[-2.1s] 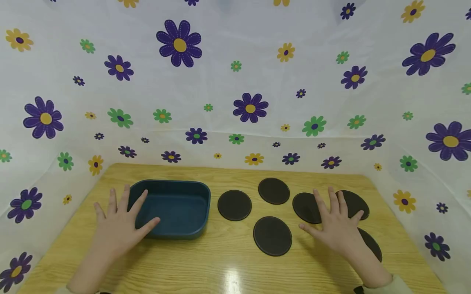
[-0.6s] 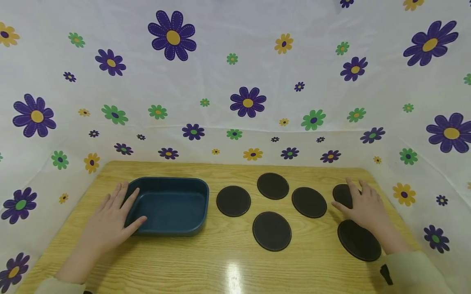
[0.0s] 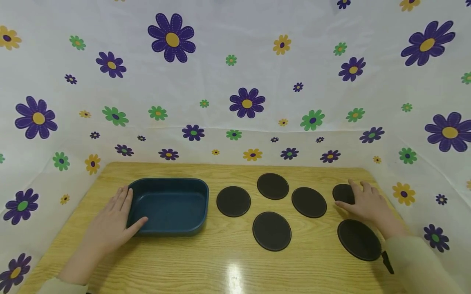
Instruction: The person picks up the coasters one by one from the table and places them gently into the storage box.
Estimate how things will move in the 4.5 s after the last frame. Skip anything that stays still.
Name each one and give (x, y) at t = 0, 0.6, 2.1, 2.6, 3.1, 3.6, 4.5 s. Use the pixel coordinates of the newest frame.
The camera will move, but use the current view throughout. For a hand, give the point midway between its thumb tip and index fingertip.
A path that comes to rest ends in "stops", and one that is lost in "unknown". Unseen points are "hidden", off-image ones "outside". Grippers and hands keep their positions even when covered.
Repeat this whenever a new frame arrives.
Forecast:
round black coaster: (350, 198) (350, 198) (322, 183) (298, 177) (266, 171) (235, 170) (185, 191)
right hand: (340, 190) (339, 191) (312, 180) (289, 175) (260, 169) (229, 169) (179, 192)

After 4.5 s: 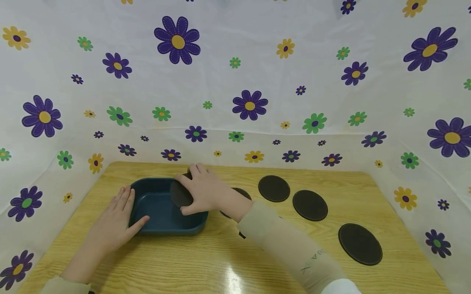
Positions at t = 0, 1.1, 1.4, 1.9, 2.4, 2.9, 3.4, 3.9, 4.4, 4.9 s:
round black coaster: (187, 191) (185, 212) stops
round black coaster: (235, 203) (235, 203) (235, 203) (235, 203) (235, 203) (235, 203) (234, 202) (234, 202) (233, 194) (220, 184)
right hand: (181, 192) (179, 203) (183, 198) (199, 189) (219, 188) (223, 198) (224, 203) (224, 203) (224, 194) (212, 186)

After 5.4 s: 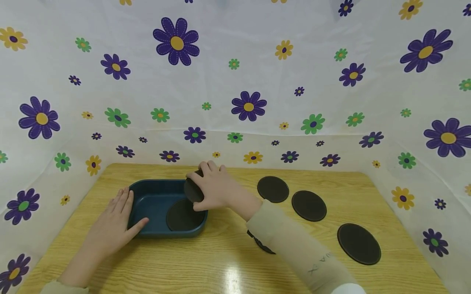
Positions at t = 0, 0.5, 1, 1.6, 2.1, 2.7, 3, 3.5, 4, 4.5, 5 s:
round black coaster: (200, 186) (187, 199) (184, 209) (185, 212) stops
right hand: (193, 189) (178, 199) (175, 207) (178, 207) (187, 194) (215, 181) (228, 178) (246, 178) (255, 182) (259, 185) (259, 185)

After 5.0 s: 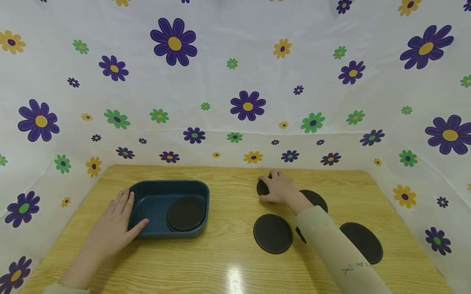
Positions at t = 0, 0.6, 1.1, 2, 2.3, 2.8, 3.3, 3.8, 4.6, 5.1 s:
round black coaster: (272, 186) (267, 186) (253, 182) (221, 181) (209, 185) (193, 193) (183, 206) (182, 210) (183, 214) (183, 214)
right hand: (260, 185) (256, 184) (244, 181) (212, 181) (201, 186) (184, 194) (171, 204) (172, 208) (181, 205) (199, 203)

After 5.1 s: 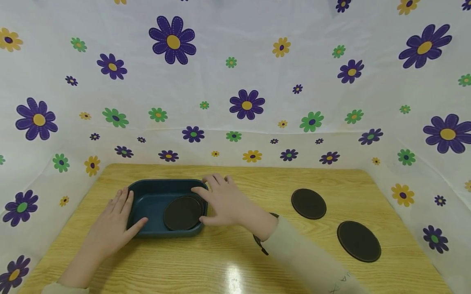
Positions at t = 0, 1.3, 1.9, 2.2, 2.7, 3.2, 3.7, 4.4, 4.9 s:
round black coaster: (272, 233) (272, 233) (271, 231) (271, 230) (268, 225) (253, 210) (230, 198) (201, 196) (185, 200)
right hand: (198, 202) (246, 220) (256, 229) (256, 230) (254, 225) (240, 210) (218, 199) (190, 198) (174, 202)

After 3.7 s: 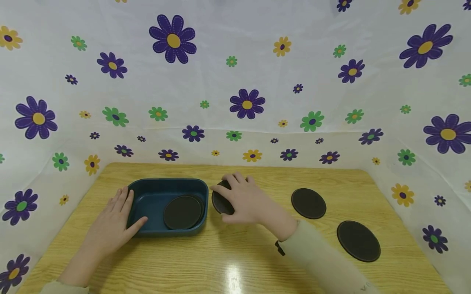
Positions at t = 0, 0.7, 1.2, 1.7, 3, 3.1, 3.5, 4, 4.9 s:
round black coaster: (230, 198) (202, 196) (185, 199) (181, 204) (183, 208) stops
right hand: (218, 199) (190, 197) (174, 202) (169, 205) (189, 198) (192, 196) (209, 192) (231, 192) (263, 197)

